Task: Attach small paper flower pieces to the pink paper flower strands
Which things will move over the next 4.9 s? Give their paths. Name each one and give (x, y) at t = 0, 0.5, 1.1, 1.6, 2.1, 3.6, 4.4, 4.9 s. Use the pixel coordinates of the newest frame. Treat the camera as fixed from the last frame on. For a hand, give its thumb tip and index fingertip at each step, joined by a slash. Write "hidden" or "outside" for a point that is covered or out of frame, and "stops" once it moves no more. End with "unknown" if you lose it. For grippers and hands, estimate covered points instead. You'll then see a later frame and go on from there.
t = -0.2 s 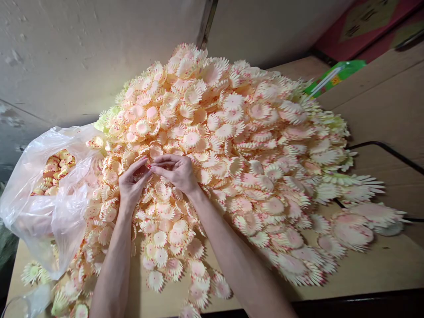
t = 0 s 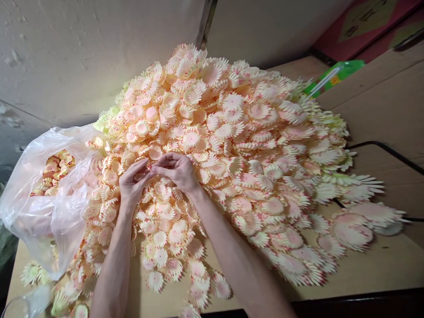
small stack of pink-edged paper flowers: (150, 166) (151, 165) (151, 168) (152, 168) (151, 168) (152, 170) (135, 176) (150, 169)
left hand: (154, 175)/(148, 161) (153, 177)/(150, 163) (154, 178)/(151, 162) (156, 178)/(152, 163) (153, 177)/(150, 163) (155, 179)/(152, 164) (128, 164)/(127, 166) (152, 176)/(146, 171)
right hand: (152, 170)/(158, 164) (153, 173)/(156, 165) (154, 173)/(157, 166) (154, 170)/(157, 165) (155, 169)/(158, 164) (155, 172)/(160, 165) (169, 174)/(176, 169) (155, 173)/(154, 166)

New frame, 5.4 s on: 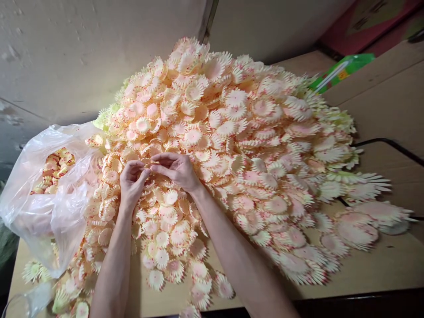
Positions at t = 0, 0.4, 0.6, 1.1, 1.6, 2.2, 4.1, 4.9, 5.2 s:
small stack of pink-edged paper flowers: (148, 167) (154, 165) (155, 166) (152, 169) (152, 171) (152, 171) (149, 172) (148, 171) (140, 173)
left hand: (151, 169)/(143, 167) (152, 171)/(147, 165) (154, 173)/(148, 165) (152, 170)/(146, 163) (154, 171)/(148, 164) (153, 171)/(148, 164) (148, 171)/(147, 172) (146, 170)/(145, 170) (136, 173)/(139, 166)
right hand: (153, 169)/(152, 161) (152, 167)/(154, 156) (153, 166)/(155, 156) (153, 164)/(153, 152) (173, 287)/(161, 254) outside/(165, 261) outside (147, 174)/(151, 159) (141, 171)/(146, 171)

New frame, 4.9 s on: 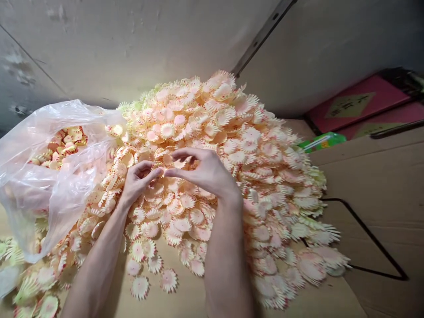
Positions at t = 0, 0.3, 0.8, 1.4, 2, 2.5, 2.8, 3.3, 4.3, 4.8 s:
small stack of pink-edged paper flowers: (160, 170) (154, 170) (159, 168) (158, 168) (159, 165) (152, 165) (153, 167) (153, 166) (148, 163) (147, 161)
left hand: (160, 170)/(156, 169) (151, 169)/(154, 163) (157, 172)/(153, 171) (158, 173)/(157, 169) (156, 167)/(156, 169) (153, 165)/(154, 168) (153, 165)/(152, 168) (153, 165)/(155, 167) (148, 165)/(143, 167) (149, 164)/(144, 168)
right hand: (163, 173)/(168, 160) (158, 168)/(160, 170) (161, 163)/(166, 175) (162, 167)/(158, 168) (162, 157)/(157, 151) (155, 161)/(155, 156) (157, 164)/(157, 154) (156, 160)/(156, 156) (150, 153)/(153, 158) (150, 150)/(153, 155)

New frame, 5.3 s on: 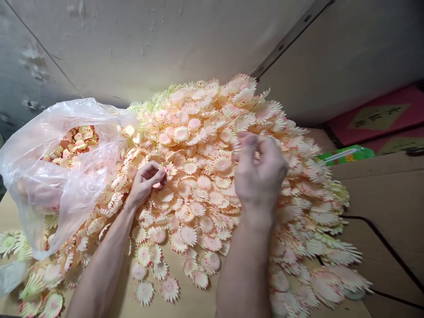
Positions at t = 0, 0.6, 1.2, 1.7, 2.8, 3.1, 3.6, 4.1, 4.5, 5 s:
small stack of pink-edged paper flowers: (163, 177) (175, 178) (172, 174) (177, 174) (175, 168) (174, 171) stops
left hand: (165, 172)/(161, 177) (177, 178)/(170, 184) (173, 175)/(169, 183) (179, 182)/(173, 184) (173, 173)/(171, 171) (173, 174)/(170, 172) (171, 172)/(168, 174) (171, 172)/(168, 174) (172, 172)/(172, 174) (175, 174)/(172, 175)
right hand: (250, 137)/(233, 138) (177, 176)/(180, 167) (174, 177)/(177, 169) (176, 175)/(178, 170) (175, 176)/(178, 171) stops

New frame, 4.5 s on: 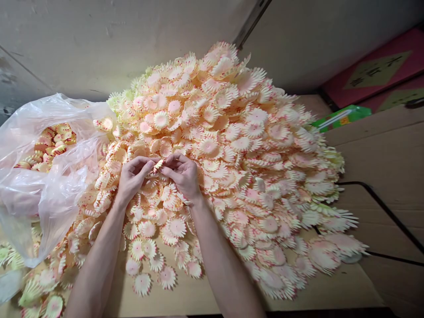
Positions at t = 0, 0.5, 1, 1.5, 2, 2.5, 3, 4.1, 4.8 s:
small stack of pink-edged paper flowers: (158, 164) (159, 163) (158, 164) (158, 165) (158, 166) (154, 165) (145, 164) (156, 161) (160, 163)
left hand: (155, 163)/(157, 165) (158, 165)/(156, 166) (158, 166)/(156, 166) (158, 166)/(156, 166) (158, 167)/(156, 166) (153, 160)/(151, 167) (141, 154)/(142, 161) (155, 165)/(153, 159) (158, 167)/(158, 161)
right hand: (159, 169)/(167, 164) (161, 168)/(166, 163) (161, 169)/(165, 164) (161, 169)/(165, 164) (160, 169)/(165, 164) (161, 167)/(169, 164) (172, 168)/(180, 164) (157, 171)/(159, 165) (162, 167)/(165, 162)

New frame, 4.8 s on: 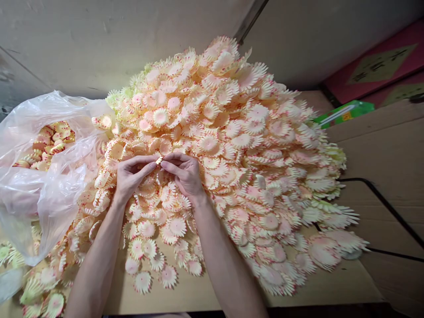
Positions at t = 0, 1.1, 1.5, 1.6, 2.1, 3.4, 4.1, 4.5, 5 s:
small stack of pink-edged paper flowers: (159, 161) (158, 163) (158, 163) (157, 163) (158, 163) (159, 165) (156, 164) (139, 158) (160, 162)
left hand: (157, 165)/(158, 159) (155, 163)/(156, 161) (156, 165)/(156, 162) (156, 165)/(156, 162) (156, 165)/(156, 163) (158, 167)/(156, 166) (155, 164)/(155, 165) (136, 151)/(137, 157) (158, 166)/(156, 167)
right hand: (162, 165)/(165, 160) (160, 168)/(162, 162) (160, 168)/(162, 162) (160, 168)/(162, 162) (159, 168)/(162, 162) (158, 170)/(162, 165) (157, 170)/(159, 167) (172, 164)/(178, 158) (161, 167)/(168, 162)

